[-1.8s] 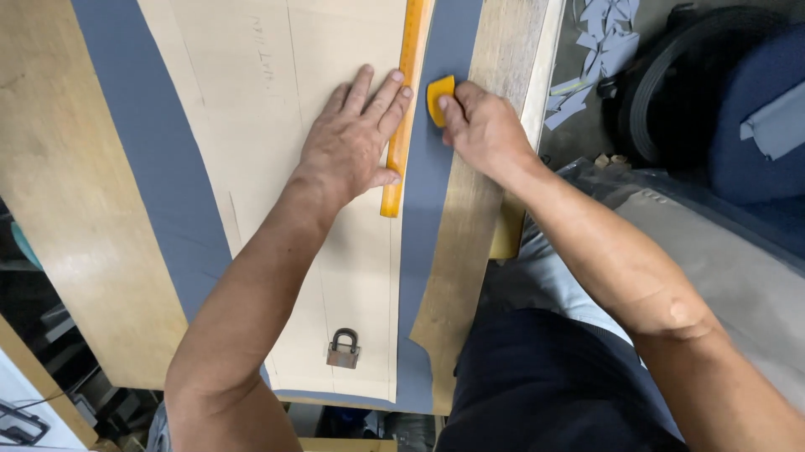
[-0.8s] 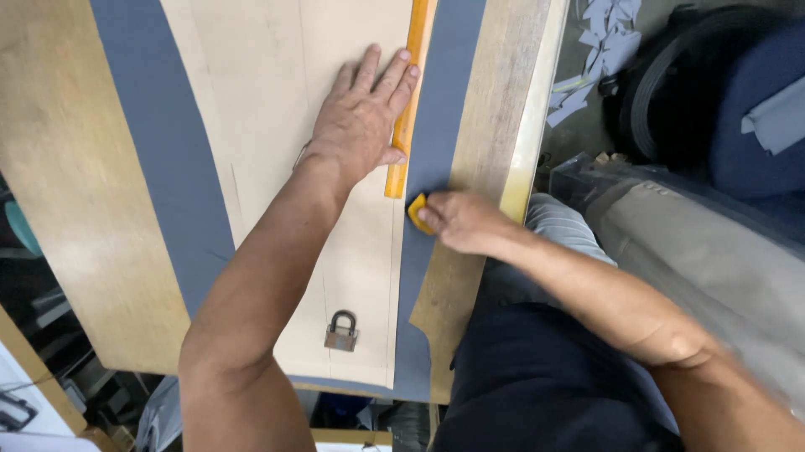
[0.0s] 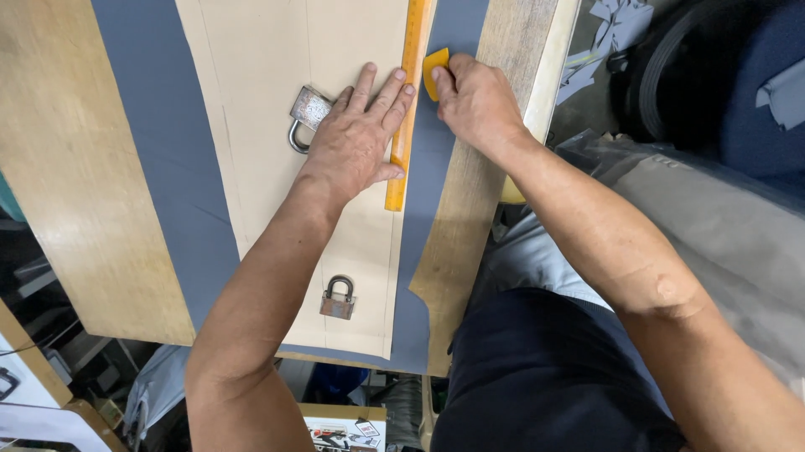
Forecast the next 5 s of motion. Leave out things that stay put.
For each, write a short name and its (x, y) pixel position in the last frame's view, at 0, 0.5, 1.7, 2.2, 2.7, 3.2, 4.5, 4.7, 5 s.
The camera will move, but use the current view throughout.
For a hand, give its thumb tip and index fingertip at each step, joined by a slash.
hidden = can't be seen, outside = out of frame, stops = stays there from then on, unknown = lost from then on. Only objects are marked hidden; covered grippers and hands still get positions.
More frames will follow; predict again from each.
orange ruler: (409, 83) (407, 87) (400, 170) (400, 173) (399, 175) (400, 181) (393, 250) (394, 257) (394, 245)
yellow tailor's chalk: (435, 72) (432, 78) (421, 169) (420, 160) (420, 160) (410, 293) (421, 251) stops
left hand: (402, 175)/(410, 90) (404, 174)/(411, 89) (398, 239)/(400, 169) (399, 239)/(401, 168) (399, 239)/(402, 168) (398, 237)/(401, 164) (394, 307)/(394, 250) stops
right hand: (437, 70)/(449, 98) (434, 85)/(446, 110) (422, 168)/(432, 188) (423, 158)/(436, 175) (423, 160)/(436, 174) (410, 293)/(418, 293) (429, 255)/(440, 256) (427, 257)/(438, 254) (426, 255)/(434, 260)

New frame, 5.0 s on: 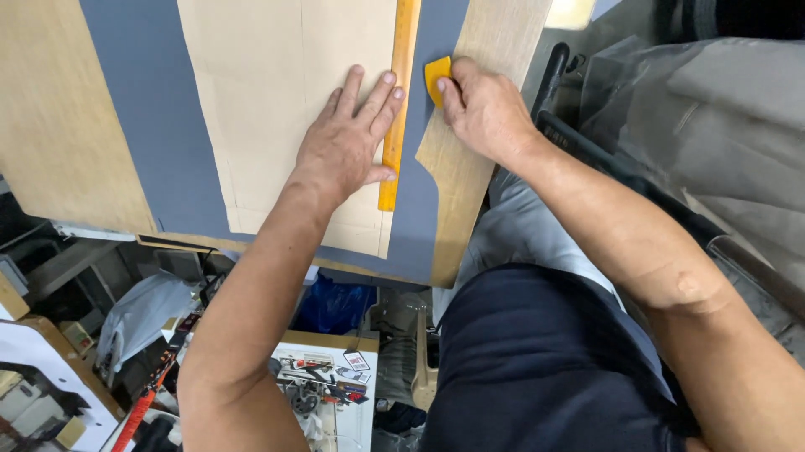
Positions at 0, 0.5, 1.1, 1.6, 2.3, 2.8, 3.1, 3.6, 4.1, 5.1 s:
orange ruler: (400, 82) (401, 90) (395, 141) (389, 186) (390, 176) stops
yellow tailor's chalk: (436, 78) (423, 50) (434, 227) (433, 215) (428, 204) (415, 173) (418, 164) (422, 174) (412, 169) (421, 177)
left hand: (395, 177)/(400, 92) (395, 177)/(401, 93) (393, 194)/(399, 113) (386, 250)/(392, 182) stops
right hand: (444, 81)/(454, 94) (435, 35)/(441, 53) (436, 233)/(448, 233) (431, 232)/(452, 214) (431, 209)/(439, 210) (420, 173)/(433, 179) (412, 176)/(439, 163) (422, 178)/(442, 172) (419, 177)/(424, 180) (419, 176)/(430, 183)

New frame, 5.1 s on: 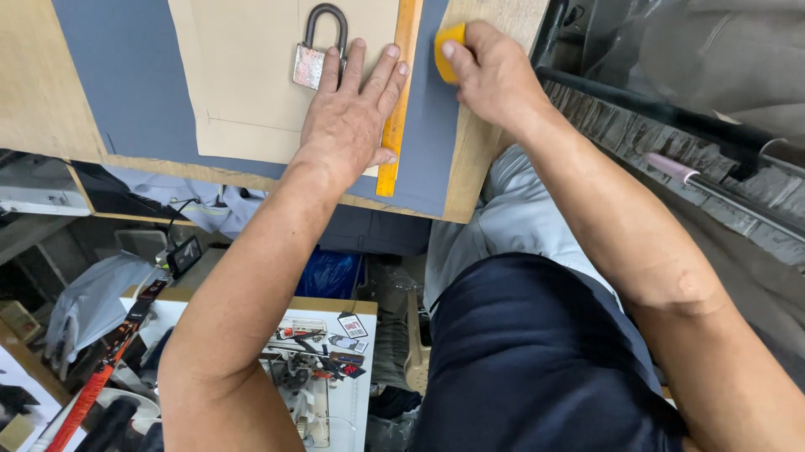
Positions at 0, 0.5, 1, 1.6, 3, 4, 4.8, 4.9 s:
orange ruler: (402, 65) (401, 103) (400, 98) (400, 93) (397, 113) (379, 98) (299, 141) (289, 145)
yellow tailor's chalk: (449, 51) (432, 147) (418, 219) (430, 138) (413, 82) (476, 152) (431, 98) (412, 150)

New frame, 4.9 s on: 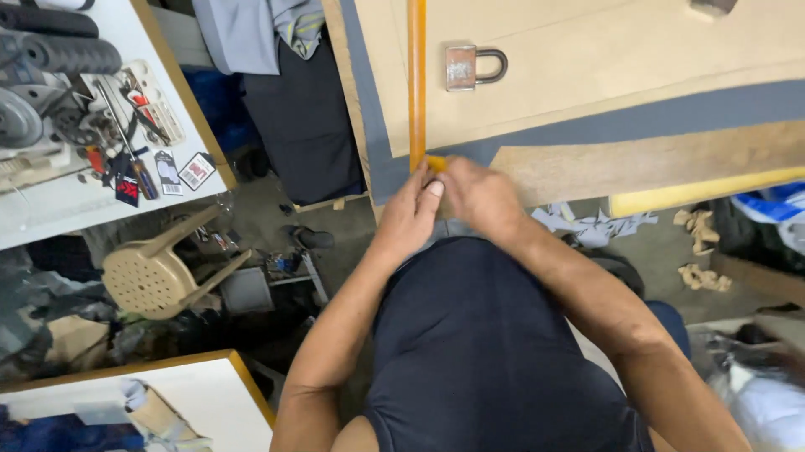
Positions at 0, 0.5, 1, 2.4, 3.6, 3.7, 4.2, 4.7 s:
orange ruler: (416, 69) (412, 67) (365, 51) (368, 70) (372, 63) (369, 51) (373, 58) (380, 79)
yellow tailor's chalk: (436, 164) (376, 181) (381, 190) (373, 173) (373, 139) (371, 114) hidden hidden
left hand: (434, 182)/(421, 160) (372, 185)/(381, 189) (379, 196)/(381, 204) (375, 182)/(371, 191) (375, 143)/(370, 158) (373, 119)/(368, 137) (345, 12)/(349, 17) unknown
right hand: (443, 181)/(445, 170) (413, 129)/(413, 46) (379, 105)/(357, 20) (382, 112)/(351, 15) (383, 106)/(365, 17) stops

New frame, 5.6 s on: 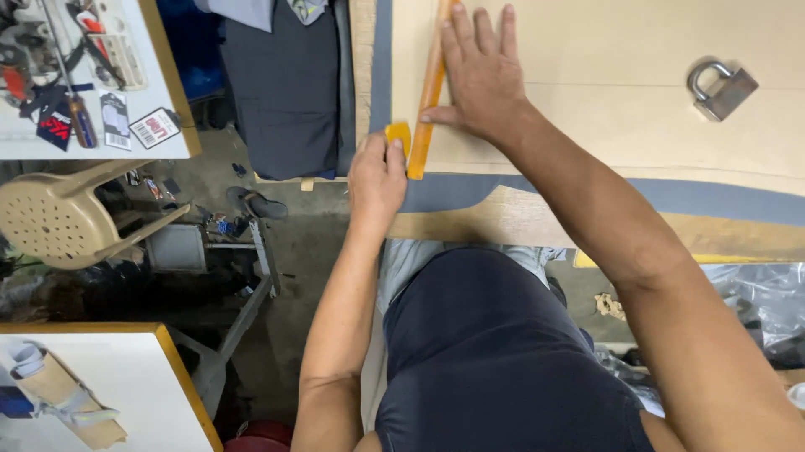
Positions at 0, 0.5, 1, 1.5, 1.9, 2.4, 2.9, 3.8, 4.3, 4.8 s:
orange ruler: (436, 63) (437, 73) (437, 93) (438, 78) (439, 65) (440, 61) (443, 53) (450, 67) outside outside
yellow tailor's chalk: (398, 137) (397, 127) (399, 119) (404, 102) (395, 83) (419, 88) outside (397, 221) (402, 66) (406, 36)
left hand: (392, 144)/(390, 153) (392, 131)/(388, 152) (392, 121)/(387, 145) (395, 105)/(397, 123) (393, 86)/(396, 106) (421, 97)/(410, 114) outside (394, 228)/(381, 238) (395, 74)/(385, 72) (399, 42)/(392, 36)
right hand: (418, 118)/(446, 21) (428, 127)/(441, 29) (433, 133)/(449, 47) unknown

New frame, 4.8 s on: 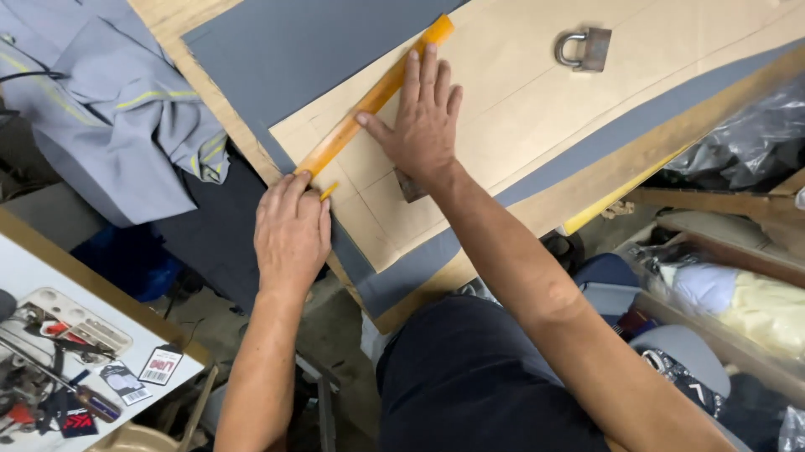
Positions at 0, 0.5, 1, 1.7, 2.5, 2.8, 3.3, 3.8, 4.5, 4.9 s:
orange ruler: (374, 102) (362, 80) (360, 76) (371, 76) (385, 71) (393, 62) (400, 54) (401, 57) (397, 67) (394, 72)
yellow tailor's chalk: (328, 191) (301, 171) (292, 163) (291, 100) (289, 103) (318, 86) (316, 89) (321, 89) (253, 167) (218, 206)
left hand: (326, 200)/(317, 197) (298, 179)/(287, 185) (290, 171)/(282, 175) (260, 128)/(272, 110) (278, 117)/(274, 114) (297, 97)/(299, 98) (290, 94)/(298, 91) (311, 93)/(303, 93) unknown
right hand: (355, 108)/(418, 47) (345, 90)/(420, 46) (328, 100)/(417, 47) (320, 103)/(417, 49) (342, 91)/(439, 37) (351, 84)/(449, 29) (353, 79)/(450, 25) (355, 81)/(452, 25) (358, 90)/(442, 32) (361, 89)/(451, 33)

